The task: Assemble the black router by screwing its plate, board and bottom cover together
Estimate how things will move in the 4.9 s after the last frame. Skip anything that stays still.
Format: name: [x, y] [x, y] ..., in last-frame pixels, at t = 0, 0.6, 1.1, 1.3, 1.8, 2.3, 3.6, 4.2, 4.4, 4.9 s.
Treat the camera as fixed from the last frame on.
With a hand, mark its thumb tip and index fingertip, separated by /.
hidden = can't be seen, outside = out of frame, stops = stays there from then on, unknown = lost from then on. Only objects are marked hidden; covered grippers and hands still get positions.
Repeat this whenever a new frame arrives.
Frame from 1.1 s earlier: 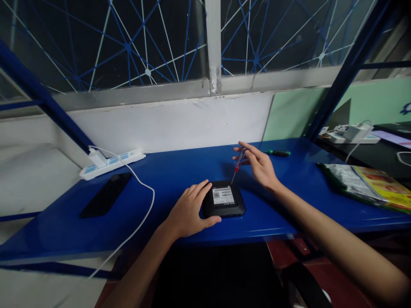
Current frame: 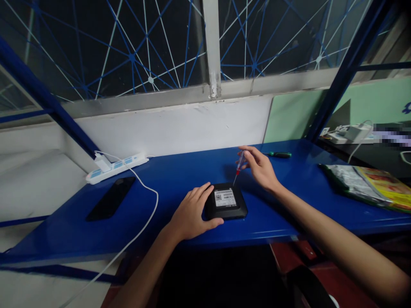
black router with white label: [226, 201] [226, 201] [226, 201] [226, 201] [227, 201] [226, 202] [222, 187] stops
left hand: [222, 221]/[214, 187] [223, 221]/[215, 187] [224, 222]/[215, 186] [224, 222]/[215, 186] [224, 222]/[215, 186] [224, 222]/[215, 187] [220, 203]/[212, 176] stops
right hand: [244, 153]/[238, 149] [242, 155]/[237, 148] [239, 157]/[239, 148] [241, 156]/[238, 149] [241, 156]/[238, 148] [237, 160]/[238, 149] [236, 162]/[236, 150] [240, 158]/[237, 152] stops

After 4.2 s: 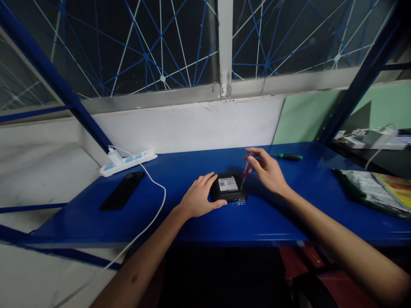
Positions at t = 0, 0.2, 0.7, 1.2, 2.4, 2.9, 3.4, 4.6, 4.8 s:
black router with white label: [229, 187] [229, 188] [229, 187] [229, 187] [229, 188] [229, 188] [229, 188] [239, 188] [239, 189]
screwdriver with clear and red handle: [246, 171] [246, 171] [246, 172] [246, 171] [247, 173] [247, 172] [247, 172] [239, 171] [237, 172]
left hand: [226, 202]/[218, 175] [227, 202]/[218, 175] [227, 203]/[219, 175] [227, 202]/[218, 174] [227, 203]/[218, 174] [227, 203]/[218, 174] [226, 203]/[219, 174] [238, 204]/[230, 174] [239, 204]/[230, 174]
right hand: [249, 158]/[245, 151] [252, 155]/[245, 151] [251, 155]/[245, 151] [249, 157]/[244, 152] [248, 158]/[244, 152] [246, 159]/[245, 151] [246, 159]/[245, 150] [242, 163]/[243, 153] [245, 160]/[242, 152]

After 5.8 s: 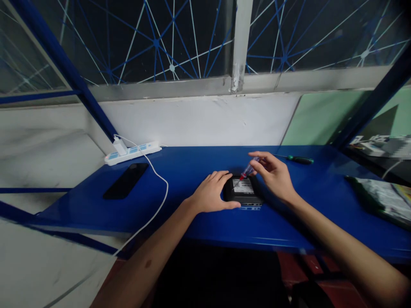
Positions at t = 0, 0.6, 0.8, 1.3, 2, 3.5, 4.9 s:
screwdriver with clear and red handle: [245, 174] [245, 174] [243, 173] [244, 174] [244, 175] [261, 164] [262, 163]
right hand: [251, 162]/[248, 155] [252, 161]/[250, 156] [255, 159]/[248, 152] [252, 162]/[249, 153] [252, 161]/[248, 155] [264, 153]/[265, 147] [269, 149]/[267, 142]

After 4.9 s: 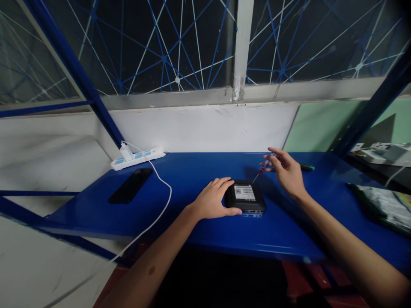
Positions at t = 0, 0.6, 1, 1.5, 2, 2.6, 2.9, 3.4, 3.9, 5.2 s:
screwdriver with clear and red handle: [263, 169] [263, 167] [263, 168] [263, 169] [264, 169] [264, 168] [264, 169] [264, 170] [262, 176] [261, 177]
right hand: [270, 156]/[268, 149] [273, 154]/[268, 149] [269, 156]/[270, 151] [270, 154]/[268, 150] [271, 155]/[270, 149] [274, 153]/[269, 151] [270, 155]/[268, 152] [269, 156]/[270, 148] [264, 160]/[263, 153] [261, 161]/[261, 158]

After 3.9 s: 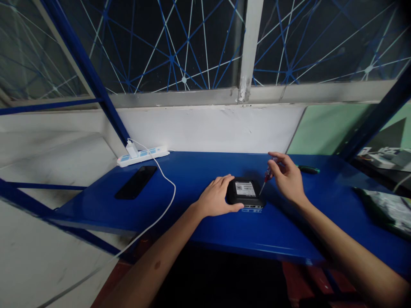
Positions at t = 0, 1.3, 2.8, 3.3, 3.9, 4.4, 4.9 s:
screwdriver with clear and red handle: [266, 177] [265, 178] [266, 179] [266, 178] [266, 178] [265, 179] [250, 180]
right hand: [269, 161]/[268, 154] [266, 162]/[266, 159] [267, 162]/[266, 158] [267, 160]/[266, 160] [265, 162]/[266, 159] [266, 163]/[264, 153] [253, 173]/[256, 163]

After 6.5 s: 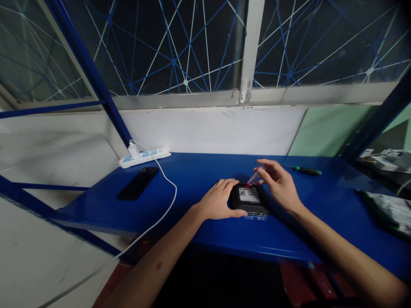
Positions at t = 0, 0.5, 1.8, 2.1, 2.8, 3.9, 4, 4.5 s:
screwdriver with clear and red handle: [250, 182] [251, 182] [250, 182] [249, 181] [265, 173] [265, 181] [269, 187] [269, 187]
right hand: [258, 170]/[256, 163] [257, 170]/[254, 163] [255, 172]/[253, 164] [257, 172]/[255, 161] [267, 163]/[271, 156] [260, 178]/[260, 170] [268, 171]/[270, 168] [305, 172]/[309, 164]

